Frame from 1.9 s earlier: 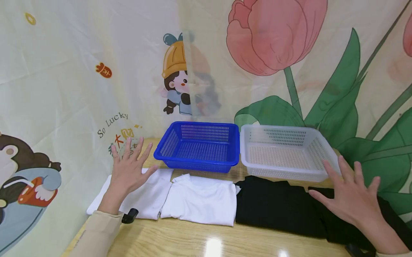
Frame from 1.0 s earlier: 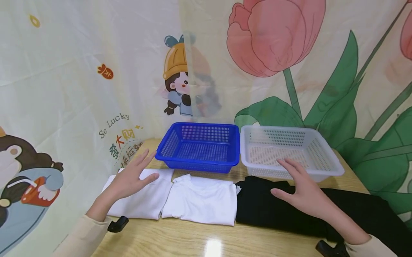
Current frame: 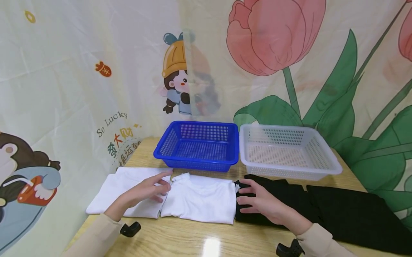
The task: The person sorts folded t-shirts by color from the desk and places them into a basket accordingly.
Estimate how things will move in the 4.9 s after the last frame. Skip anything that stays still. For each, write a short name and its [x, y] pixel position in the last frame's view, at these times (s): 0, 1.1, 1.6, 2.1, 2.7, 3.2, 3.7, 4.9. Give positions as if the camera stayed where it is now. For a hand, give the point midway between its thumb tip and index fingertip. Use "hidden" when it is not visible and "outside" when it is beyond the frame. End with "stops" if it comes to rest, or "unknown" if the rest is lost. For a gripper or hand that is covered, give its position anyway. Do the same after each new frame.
folded white t-shirt: [201, 199] [200, 199] [201, 199] [206, 196] [211, 198] [211, 199] [206, 192] [198, 138]
left hand: [169, 181] [175, 185] [179, 187] [180, 187] [188, 186] [192, 189] [184, 183] [180, 134]
right hand: [237, 190] [227, 192] [223, 192] [233, 191] [238, 193] [231, 194] [227, 188] [216, 136]

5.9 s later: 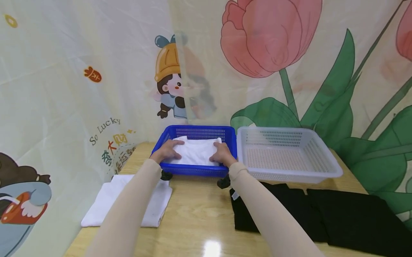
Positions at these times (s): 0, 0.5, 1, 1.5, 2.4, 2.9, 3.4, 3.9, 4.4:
folded white t-shirt: [127, 200] [127, 200] [127, 200] [127, 200] [132, 201] [143, 203] [141, 205] [141, 206] [146, 210]
left hand: [180, 150] [181, 153] [174, 147] [135, 157] [121, 192] [125, 190] [120, 192] [122, 193] [129, 196]
right hand: [211, 151] [211, 154] [210, 147] [207, 154] [194, 193] [185, 194] [175, 192] [169, 193] [169, 193]

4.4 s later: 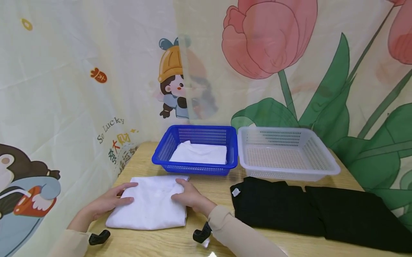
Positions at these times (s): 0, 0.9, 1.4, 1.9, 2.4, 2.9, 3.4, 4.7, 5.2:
folded white t-shirt: [151, 203] [167, 202] [169, 193] [183, 161] [195, 140] [197, 143] [196, 147] [201, 150] [201, 150]
left hand: [133, 193] [148, 195] [146, 182] [157, 151] [174, 130] [178, 136] [180, 145] [203, 156] [226, 184]
right hand: [172, 190] [189, 189] [194, 179] [206, 147] [216, 130] [213, 136] [211, 143] [281, 155] [313, 185]

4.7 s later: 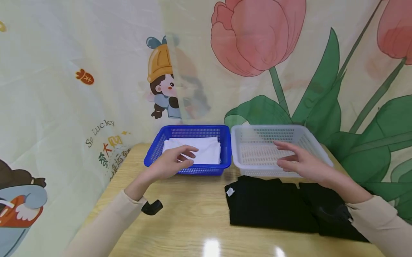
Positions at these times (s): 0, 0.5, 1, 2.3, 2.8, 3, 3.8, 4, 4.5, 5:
folded black t-shirt: [269, 204] [269, 204] [269, 204] [257, 202] [258, 202] [258, 201] [283, 172] [285, 162] [282, 145] [277, 147]
left hand: [194, 157] [219, 185] [230, 191] [236, 194] [238, 195] [239, 195] [259, 166] [263, 157] [262, 142] [259, 144]
right hand: [274, 153] [306, 183] [300, 193] [277, 195] [271, 197] [273, 196] [302, 163] [301, 154] [295, 139] [288, 143]

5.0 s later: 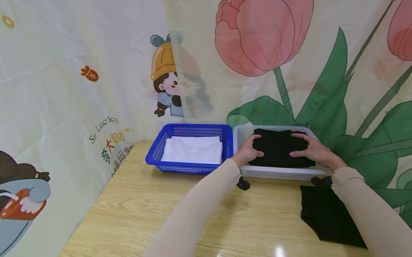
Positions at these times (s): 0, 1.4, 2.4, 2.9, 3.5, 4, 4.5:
folded black t-shirt: [338, 216] [338, 216] [338, 216] [343, 218] [349, 220] [336, 219] [332, 218]
left hand: [262, 145] [258, 153] [274, 177] [286, 195] [292, 200] stops
right hand: [291, 144] [291, 152] [368, 184] unknown

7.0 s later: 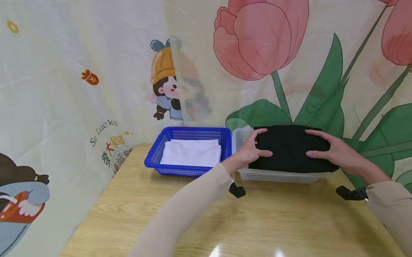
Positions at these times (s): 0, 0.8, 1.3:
folded black t-shirt: [291, 149] [278, 150] [276, 155]
left hand: [269, 141] [258, 143] [256, 149]
right hand: [306, 141] [289, 145] [288, 151]

